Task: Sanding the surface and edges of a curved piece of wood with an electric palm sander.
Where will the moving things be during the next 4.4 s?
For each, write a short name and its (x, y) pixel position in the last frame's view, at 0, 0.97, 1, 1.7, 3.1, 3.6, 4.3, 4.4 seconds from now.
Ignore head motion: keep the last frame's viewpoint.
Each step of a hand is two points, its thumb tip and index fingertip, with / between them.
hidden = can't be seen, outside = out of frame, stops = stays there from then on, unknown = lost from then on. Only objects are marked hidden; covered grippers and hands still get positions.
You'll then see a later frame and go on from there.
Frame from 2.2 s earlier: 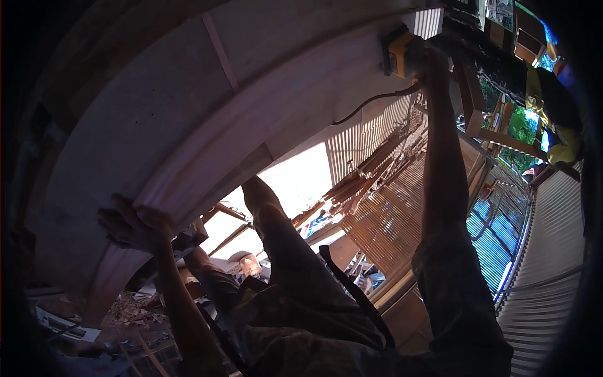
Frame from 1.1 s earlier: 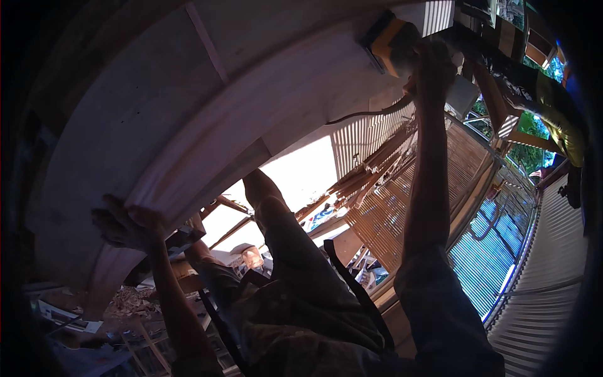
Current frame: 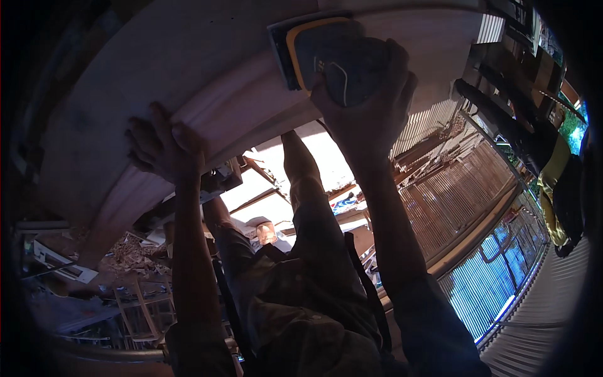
yellow and grey electric palm sander: (327, 59) (350, 66) (366, 61) (440, 45) (409, 56) (423, 51) (445, 27) (415, 32)
left hand: (179, 125)/(155, 105) (181, 124)/(154, 106) (182, 123)/(155, 105) (181, 123)/(154, 104) (174, 131)/(147, 113) stops
right hand: (326, 76)/(400, 44) (344, 90)/(387, 52) (352, 86)/(398, 51) (456, 58)/(465, 51) (411, 67)/(448, 53) (426, 62)/(461, 50) (459, 39)/(468, 33) (416, 41)/(454, 29)

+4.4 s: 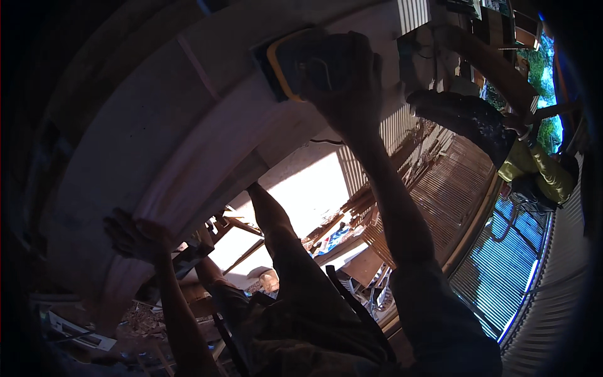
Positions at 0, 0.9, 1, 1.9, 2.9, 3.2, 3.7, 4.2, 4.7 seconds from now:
yellow and grey electric palm sander: (303, 65) (350, 50) (334, 54) (350, 32) (263, 104) (355, 74) (369, 52) (349, 61) (334, 86)
right hand: (309, 73)/(344, 38) (357, 57)/(381, 37) (348, 57)/(375, 35) (364, 47)/(366, 32) (278, 121)/(302, 71) (364, 85)/(382, 62) (376, 63)/(390, 53) (358, 70)/(377, 53) (343, 102)/(365, 75)

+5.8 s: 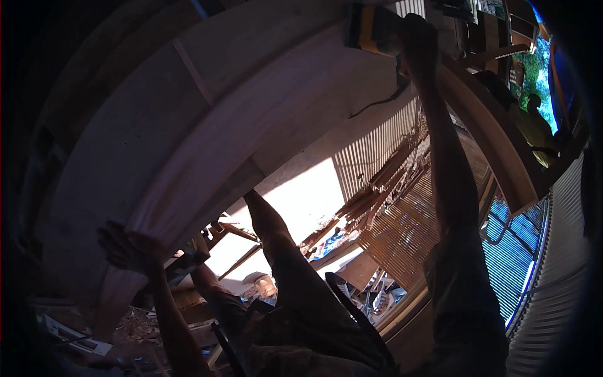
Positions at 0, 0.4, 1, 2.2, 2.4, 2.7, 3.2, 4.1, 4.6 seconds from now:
yellow and grey electric palm sander: (376, 29) (195, 162) (264, 137) (190, 187) (189, 185) (256, 123) (313, 60) (339, 75) (382, 29)
right hand: (402, 35)/(401, 26) (210, 183)/(224, 128) (268, 148)/(301, 111) (205, 196)/(217, 153) (205, 197)/(200, 156) (261, 138)/(295, 96) (335, 66)/(342, 49) (352, 78)/(369, 63) (410, 35)/(403, 21)

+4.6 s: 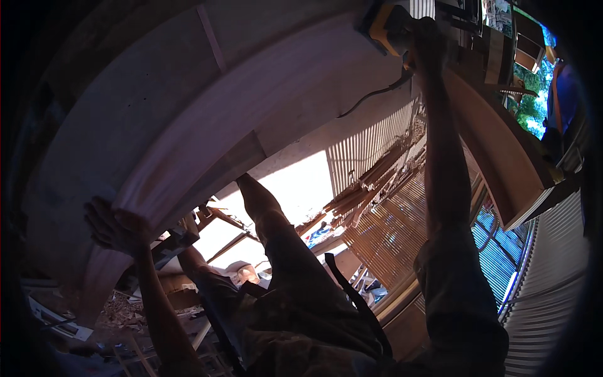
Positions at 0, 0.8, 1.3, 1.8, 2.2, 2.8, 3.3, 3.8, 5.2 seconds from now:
yellow and grey electric palm sander: (389, 28) (252, 220) (383, 173) (379, 190) (383, 178) (390, 153) (389, 135) (369, 43) (392, 19)
left hand: (116, 210)/(94, 197) (117, 209)/(92, 196) (256, 126)/(246, 93) (353, 51)/(364, 29) (310, 70)/(324, 42) (238, 115)/(220, 83) (284, 70)/(288, 40) (94, 221)/(77, 229) (101, 223)/(82, 226)
right hand: (416, 38)/(411, 24) (256, 239)/(290, 193) (378, 195)/(419, 180) (381, 209)/(409, 199) (388, 200)/(416, 189) (386, 178)/(426, 160) (385, 157)/(424, 136) (378, 62)/(413, 31) (408, 22)/(412, 13)

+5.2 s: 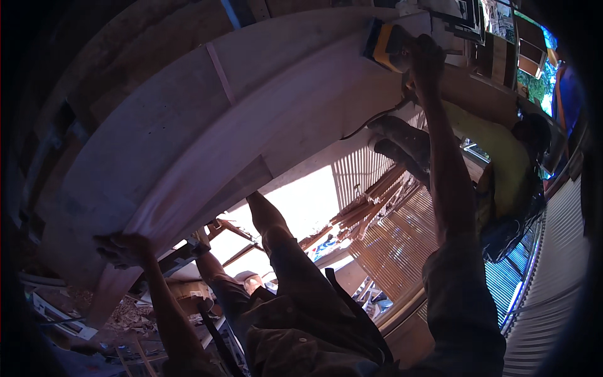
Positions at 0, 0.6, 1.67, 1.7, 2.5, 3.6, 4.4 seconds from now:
yellow and grey electric palm sander: (392, 46) (318, 93) (227, 198) (239, 191) (347, 96) (396, 63) (302, 99)
right hand: (407, 49)/(412, 40) (327, 98)/(371, 73) (237, 217)/(245, 184) (250, 203)/(263, 170) (353, 106)/(378, 83) (405, 70)/(414, 61) (312, 108)/(347, 73)

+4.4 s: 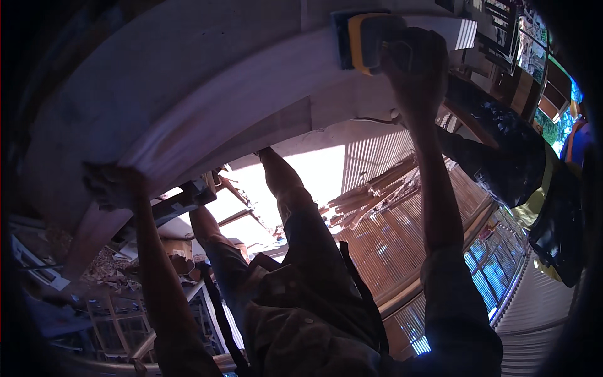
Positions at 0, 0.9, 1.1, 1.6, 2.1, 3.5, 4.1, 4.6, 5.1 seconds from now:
yellow and grey electric palm sander: (374, 42) (312, 83) (210, 120) (352, 51) (363, 46) (303, 141) (305, 144) (273, 118) (205, 156)
left hand: (113, 159)/(86, 163) (106, 164)/(86, 162) (104, 167)/(85, 164) (102, 160)/(82, 159) (104, 160)/(82, 160) (118, 218)/(93, 198) (131, 173)/(119, 143) (89, 162)/(62, 157) (77, 177)/(60, 172)
right hand: (381, 55)/(424, 33) (314, 100)/(357, 75) (223, 145)/(254, 94) (360, 63)/(405, 45) (369, 61)/(409, 40) (310, 162)/(377, 130) (309, 169)/(373, 138) (284, 139)/(342, 99) (212, 174)/(239, 133)

